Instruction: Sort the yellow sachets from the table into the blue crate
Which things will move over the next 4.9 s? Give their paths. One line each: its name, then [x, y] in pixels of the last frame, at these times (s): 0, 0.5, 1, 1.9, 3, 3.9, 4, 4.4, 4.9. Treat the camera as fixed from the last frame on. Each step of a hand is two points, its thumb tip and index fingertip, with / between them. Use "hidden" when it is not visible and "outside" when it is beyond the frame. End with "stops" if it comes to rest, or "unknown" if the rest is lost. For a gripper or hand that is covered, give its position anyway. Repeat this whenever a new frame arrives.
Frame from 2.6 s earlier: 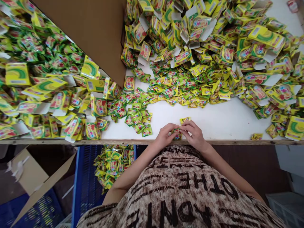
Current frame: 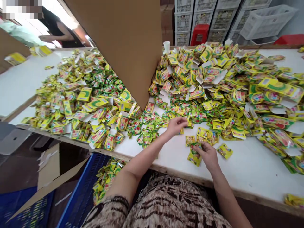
small yellow carton: hidden [162, 85] [192, 162] [188, 161] [192, 164] [190, 163] stops
bunch of yellow and green sachets: [195, 154] [197, 150] [200, 145] [199, 150] [197, 156] hidden hidden hidden hidden
left hand: [187, 122]/[186, 121] [169, 87]/[165, 90] [194, 158]/[190, 145] [192, 159]/[191, 149] [196, 164]/[197, 161] [190, 159]/[195, 158] [190, 160]/[194, 157] [191, 156]/[191, 153] [191, 163]/[192, 158]

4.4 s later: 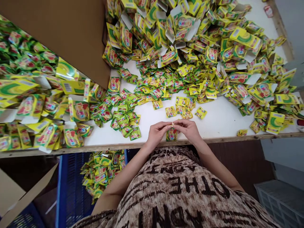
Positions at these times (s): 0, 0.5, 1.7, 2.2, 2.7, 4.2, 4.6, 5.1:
small yellow carton: hidden hidden hidden hidden hidden [158, 122] [161, 125] [159, 134]
bunch of yellow and green sachets: hidden hidden [180, 123] [179, 126] [179, 128] [160, 109] [164, 119] [159, 130]
right hand: [173, 126]/[173, 125] [175, 129]/[174, 128] [178, 123]/[182, 121] [180, 126]/[183, 125] [179, 130]/[180, 124] [159, 113]/[159, 112] [165, 121]/[161, 121] [162, 128]/[162, 130]

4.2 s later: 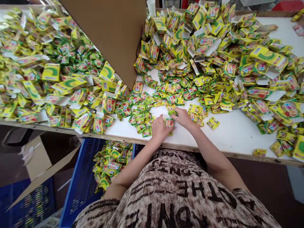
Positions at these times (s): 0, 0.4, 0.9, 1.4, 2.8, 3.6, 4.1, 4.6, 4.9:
small yellow carton: [169, 125] [171, 127] [169, 135] [169, 137] [168, 136] [169, 133] hidden hidden hidden
bunch of yellow and green sachets: [172, 113] [175, 122] [170, 131] [168, 133] hidden hidden hidden hidden hidden
bunch of yellow and green sachets: hidden hidden hidden hidden hidden hidden [173, 98] [182, 116] [180, 118]
left hand: [172, 126]/[163, 115] [175, 129]/[170, 123] [174, 138]/[173, 133] [174, 137]/[174, 133] [172, 130]/[171, 129] [170, 132]/[171, 126] [121, 156]/[120, 155] unknown
right hand: [172, 116]/[171, 115] [176, 124]/[172, 123] [172, 129]/[172, 131] [170, 133]/[169, 133] [171, 131]/[172, 130] [174, 110]/[172, 112] [172, 101]/[172, 96] [180, 117]/[180, 110] [181, 121]/[179, 117]

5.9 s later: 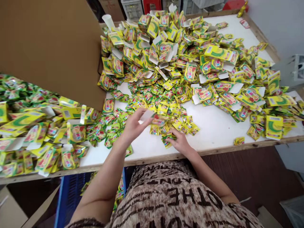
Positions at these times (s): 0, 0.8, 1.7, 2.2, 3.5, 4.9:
small yellow carton: [154, 120] [147, 150] [148, 151] [146, 151] [145, 152] hidden
bunch of yellow and green sachets: [169, 139] [151, 137] [150, 141] hidden hidden hidden
left hand: [154, 121]/[153, 115] [150, 147]/[148, 135] [150, 149]/[152, 145] [149, 151]/[151, 146] [145, 146]/[146, 143] [73, 179]/[62, 180]
right hand: [167, 139]/[167, 135] [152, 140]/[150, 140] [151, 143]/[151, 145] [147, 151]/[146, 149] [144, 148]/[147, 144] [133, 154]/[130, 146]

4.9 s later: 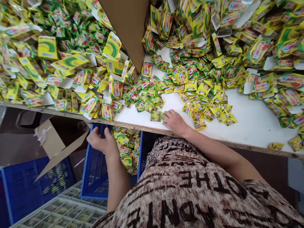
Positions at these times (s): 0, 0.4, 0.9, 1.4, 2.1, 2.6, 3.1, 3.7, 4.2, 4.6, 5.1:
small yellow carton: hidden hidden hidden hidden hidden [205, 50] [204, 72] [189, 112] [189, 113] [193, 115] [191, 125]
bunch of yellow and green sachets: hidden [205, 114] [206, 112] [192, 108] [198, 100] [214, 98] [219, 97] [206, 103] [201, 103] [200, 105] [193, 118]
left hand: [110, 127]/[101, 125] [179, 112]/[181, 101] [196, 108]/[194, 102] [191, 112]/[191, 105] [199, 105]/[195, 102] [207, 60]/[210, 55] [205, 79]/[203, 59] [192, 125]/[188, 104] [189, 114]/[187, 104] [198, 116]/[193, 110] [197, 127]/[194, 123]
right hand: [163, 124]/[161, 116] [203, 114]/[204, 111] [207, 111]/[209, 110] [194, 108]/[196, 106] [197, 105]/[200, 99] [212, 98]/[215, 104] [218, 96]/[216, 97] [205, 103]/[207, 105] [200, 102]/[201, 106] [199, 105]/[199, 102] [194, 119]/[192, 120]

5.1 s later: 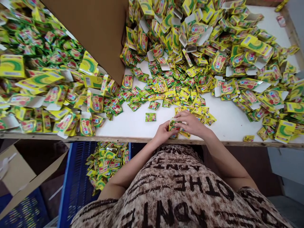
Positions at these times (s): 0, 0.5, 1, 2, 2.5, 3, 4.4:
small yellow carton: [174, 130] [174, 129] [174, 130] [173, 131] [148, 139] hidden hidden
bunch of yellow and green sachets: hidden hidden hidden hidden [178, 111] [173, 121] [184, 112]
left hand: [179, 131]/[176, 127] [179, 131]/[177, 127] [175, 128]/[177, 124] [174, 129]/[174, 127] [153, 135]/[155, 129] [104, 145]/[102, 148] [178, 124]/[174, 116]
right hand: [175, 124]/[173, 125] [173, 128]/[172, 126] [177, 127]/[175, 125] [175, 129]/[175, 126] [179, 112]/[177, 108] [171, 120]/[173, 116] [184, 111]/[182, 109]

